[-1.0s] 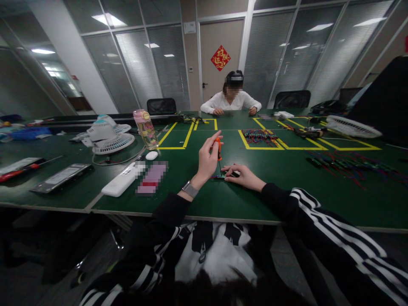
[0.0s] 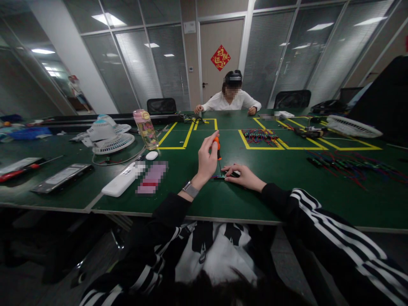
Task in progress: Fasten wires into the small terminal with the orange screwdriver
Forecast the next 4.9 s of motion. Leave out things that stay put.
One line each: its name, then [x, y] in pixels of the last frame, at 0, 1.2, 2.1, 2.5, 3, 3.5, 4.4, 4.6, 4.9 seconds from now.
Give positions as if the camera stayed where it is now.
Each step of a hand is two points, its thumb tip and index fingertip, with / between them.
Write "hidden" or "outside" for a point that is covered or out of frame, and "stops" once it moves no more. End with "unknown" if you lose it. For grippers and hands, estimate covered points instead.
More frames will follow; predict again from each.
left hand: [216, 141]/[222, 132] [226, 145]/[223, 136] [222, 143]/[222, 135] [221, 143]/[222, 133] [223, 143]/[223, 134] [225, 145]/[223, 135] [220, 141]/[223, 131] stops

